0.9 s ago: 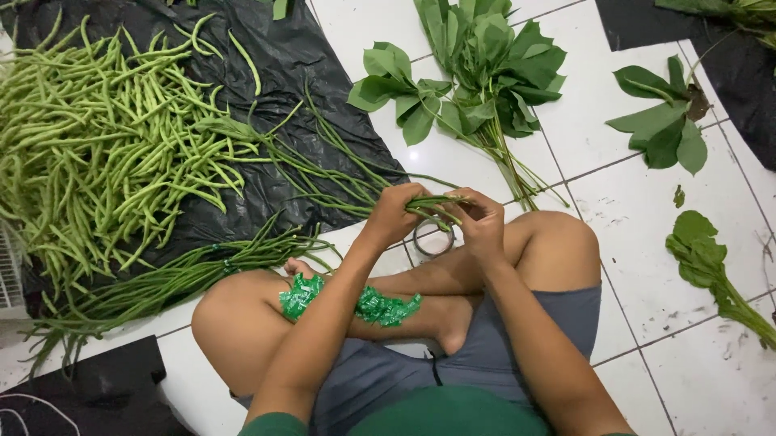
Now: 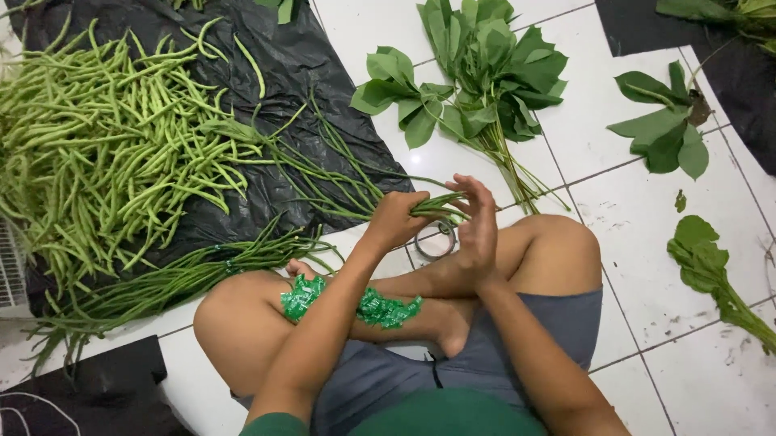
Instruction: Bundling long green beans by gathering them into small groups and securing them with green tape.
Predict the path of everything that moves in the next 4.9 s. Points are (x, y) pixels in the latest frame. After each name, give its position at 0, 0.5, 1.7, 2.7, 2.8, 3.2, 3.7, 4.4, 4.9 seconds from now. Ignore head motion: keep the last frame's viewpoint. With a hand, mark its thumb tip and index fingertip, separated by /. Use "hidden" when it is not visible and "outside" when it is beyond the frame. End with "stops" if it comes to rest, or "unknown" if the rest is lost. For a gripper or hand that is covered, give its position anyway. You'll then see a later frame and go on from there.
bunch of long green beans: (358, 191) (359, 192) (345, 196) (335, 196) (336, 197) (341, 197) (306, 198) (336, 185) (342, 188)
single long green bean: (382, 171) (382, 171) (382, 171) (382, 171) (382, 171) (382, 171) (382, 171) (382, 171) (403, 156)
left hand: (439, 208)/(422, 217) (433, 214)/(425, 217) (425, 240)/(428, 221) (377, 203)/(357, 234) (362, 199)/(364, 247) (352, 169)/(363, 184) (263, 134)/(279, 140) (378, 190)/(388, 200) (366, 191)/(374, 202)
right hand: (462, 230)/(467, 176) (470, 224)/(444, 204) (482, 177)/(442, 189) (426, 245)/(421, 249) (422, 247)/(417, 253) (393, 279)/(388, 294) (395, 293)/(392, 302) (384, 231)/(389, 242) (470, 200)/(483, 190)

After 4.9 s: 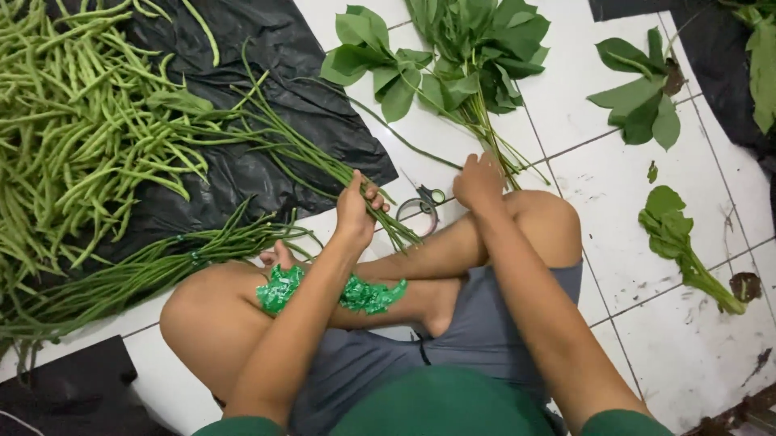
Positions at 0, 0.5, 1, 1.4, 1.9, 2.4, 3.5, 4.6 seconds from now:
bunch of long green beans: (327, 167) (330, 156) (330, 153) (336, 151) (310, 172) (266, 154) (261, 138) (280, 140)
left hand: (353, 170)/(363, 182) (364, 165)/(379, 171) (364, 165)/(378, 168) (370, 162)/(376, 167) (254, 114)/(270, 126) (217, 131)/(279, 146) (271, 133)/(287, 124) (308, 140)/(316, 148)
right hand: (461, 177)/(473, 165) (423, 177)/(416, 175) (397, 205)/(395, 202) (386, 204)/(386, 204) (382, 244)/(391, 256) (322, 190)/(337, 204) (362, 189)/(368, 184) (352, 191)/(342, 189)

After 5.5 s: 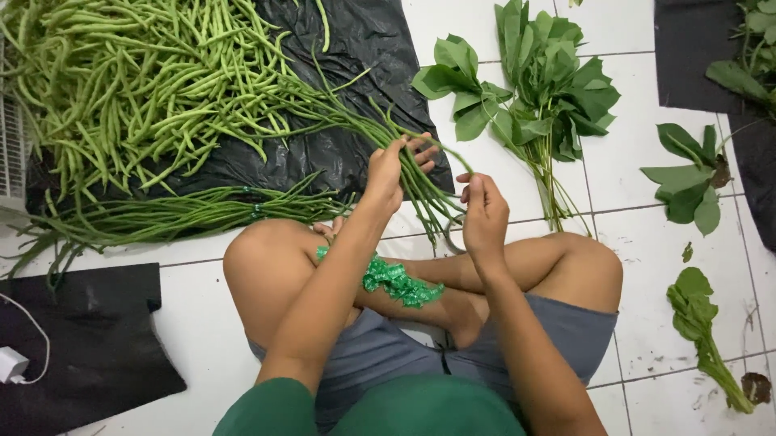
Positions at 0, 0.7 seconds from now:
right hand: (478, 179)/(456, 182) (461, 157)/(443, 151)

